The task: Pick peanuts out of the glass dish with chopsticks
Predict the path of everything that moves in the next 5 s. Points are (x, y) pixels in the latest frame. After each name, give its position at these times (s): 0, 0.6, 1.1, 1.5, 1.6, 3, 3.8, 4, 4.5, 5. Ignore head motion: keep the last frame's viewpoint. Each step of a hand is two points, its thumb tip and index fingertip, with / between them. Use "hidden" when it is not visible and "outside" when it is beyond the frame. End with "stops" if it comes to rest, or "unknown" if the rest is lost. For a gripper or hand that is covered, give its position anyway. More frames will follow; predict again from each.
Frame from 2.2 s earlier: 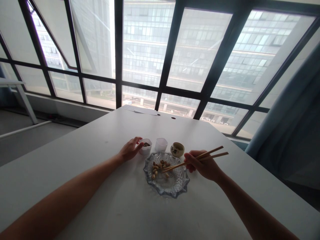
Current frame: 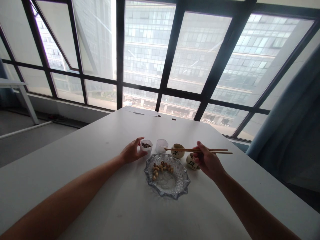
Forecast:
wooden chopsticks: (198, 151) (217, 147) (230, 144) (224, 146) (221, 148) (196, 188) (197, 179) (198, 179) (200, 181) (201, 176)
peanut: (166, 149) (175, 141) (189, 138) (189, 145) hidden hidden hidden hidden hidden hidden
left hand: (146, 153)/(144, 139) (147, 150)/(143, 135) (184, 157)/(180, 145) (182, 161)/(181, 145) (182, 161)/(181, 146) (146, 147)/(144, 139) (148, 150)/(145, 140) stops
right hand: (196, 140)/(195, 149) (213, 136)/(206, 145) (228, 134)/(220, 142) (218, 137)/(213, 146) (213, 139)/(208, 148) (184, 180)/(187, 193) (189, 171)/(185, 179) (194, 171)/(188, 180) (191, 170)/(188, 181) (191, 165)/(188, 177)

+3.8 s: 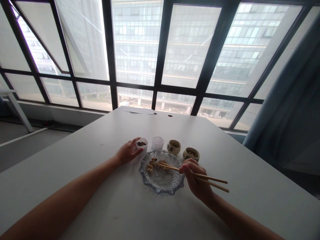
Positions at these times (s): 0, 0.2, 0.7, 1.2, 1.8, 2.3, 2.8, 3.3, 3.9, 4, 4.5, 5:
wooden chopsticks: (192, 174) (193, 174) (195, 175) (195, 170) (199, 157) (209, 162) (204, 157) (189, 167) (197, 153) (190, 147) (185, 161) (186, 167)
small dark seed: hidden hidden hidden hidden hidden hidden hidden hidden (159, 148) (153, 142) hidden hidden
right hand: (184, 166)/(181, 174) (188, 166)/(183, 175) (185, 166)/(183, 176) (185, 160)/(183, 172) (198, 146)/(194, 156) (202, 150)/(196, 158) (203, 146)/(196, 155) (178, 159)/(178, 170) (192, 142)/(186, 151) (184, 138)/(179, 146) (175, 155)/(176, 163) (173, 162)/(178, 173)

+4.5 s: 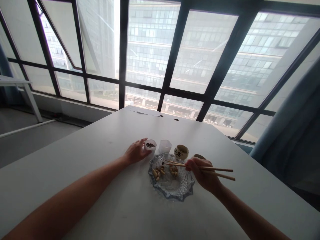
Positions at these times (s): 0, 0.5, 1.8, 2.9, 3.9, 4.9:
wooden chopsticks: (198, 169) (199, 175) (202, 163) (205, 174) (220, 157) (214, 160)
translucent plastic cup with dark seeds: (150, 147) (150, 146) (150, 146) (150, 146) (150, 153) hidden
left hand: (150, 151)/(147, 139) (150, 150)/(147, 139) (150, 150)/(148, 139) (150, 150)/(148, 139) (164, 145)/(161, 132) (172, 151)/(173, 135)
right hand: (189, 161)/(188, 170) (185, 168)/(189, 180) (197, 153)/(192, 163) (193, 167)/(193, 181) (216, 146)/(207, 154) (207, 149)/(200, 159)

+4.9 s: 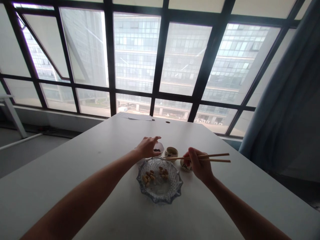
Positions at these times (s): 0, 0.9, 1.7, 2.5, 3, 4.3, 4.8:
wooden chopsticks: (195, 158) (181, 170) (192, 156) (214, 148) (225, 151) (188, 164) (186, 168)
beige ceramic cup with nuts: (186, 165) (186, 165) (186, 165) (186, 165) (194, 163) hidden (183, 161)
peanut: hidden hidden (161, 155) (181, 143) (193, 153) hidden hidden
left hand: (160, 154)/(161, 138) (138, 150)/(138, 147) (141, 158)/(138, 146) (171, 157)/(168, 144) (194, 173)/(191, 157) (137, 143)/(138, 143) (141, 152)/(139, 146)
right hand: (188, 149)/(184, 159) (171, 164)/(171, 176) (191, 144)/(186, 154) (214, 138)/(207, 146) (224, 139)/(220, 149) (180, 158)/(179, 169) (176, 162)/(175, 172)

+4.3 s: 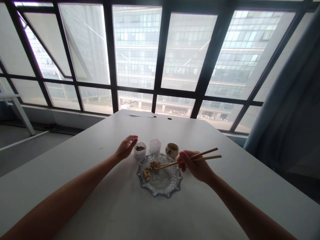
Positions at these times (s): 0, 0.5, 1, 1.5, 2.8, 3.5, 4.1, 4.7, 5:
wooden chopsticks: (187, 160) (185, 164) (182, 167) (185, 165) (199, 152) (232, 142) (226, 145) (197, 159) (187, 162)
beige ceramic cup with nuts: hidden (180, 156) (180, 156) (180, 156) (180, 156) (192, 159) (192, 160) (185, 158) (185, 158)
peanut: hidden hidden hidden hidden (161, 148) (193, 144) hidden hidden hidden
left hand: (137, 139)/(138, 139) (141, 148)/(140, 142) (142, 149)/(140, 143) (142, 149)/(140, 143) (142, 155)/(140, 143) (192, 166)/(188, 150) (192, 169)/(188, 152) (153, 138)/(152, 136) (137, 141)/(138, 142)
right hand: (179, 153)/(178, 165) (175, 158)/(175, 168) (169, 164)/(175, 173) (173, 161)/(179, 173) (189, 144)/(186, 151) (224, 132)/(219, 141) (219, 136)/(216, 145) (186, 154)/(188, 165) (176, 157)/(179, 168)

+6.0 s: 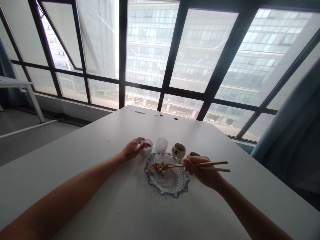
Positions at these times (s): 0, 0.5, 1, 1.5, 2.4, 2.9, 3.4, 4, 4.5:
wooden chopsticks: (198, 166) (203, 153) (209, 155) (212, 165) (228, 147) (227, 149) (221, 150) (196, 162) (189, 169)
peanut: hidden (167, 149) (167, 150) (167, 152) (186, 137) (189, 143) hidden hidden hidden
left hand: (146, 143)/(145, 140) (149, 149)/(145, 140) (149, 151)/(146, 140) (148, 151)/(145, 140) (168, 149)/(168, 134) (178, 158)/(185, 142) (178, 157)/(184, 141) (150, 137)/(148, 135) (148, 143)/(146, 139)
right hand: (184, 162)/(186, 173) (201, 142)/(196, 151) (203, 145)/(196, 153) (197, 154)/(191, 161) (226, 135)/(215, 143) (223, 137)/(214, 146) (215, 140)/(207, 148) (184, 157)/(184, 166) (179, 161)/(177, 170)

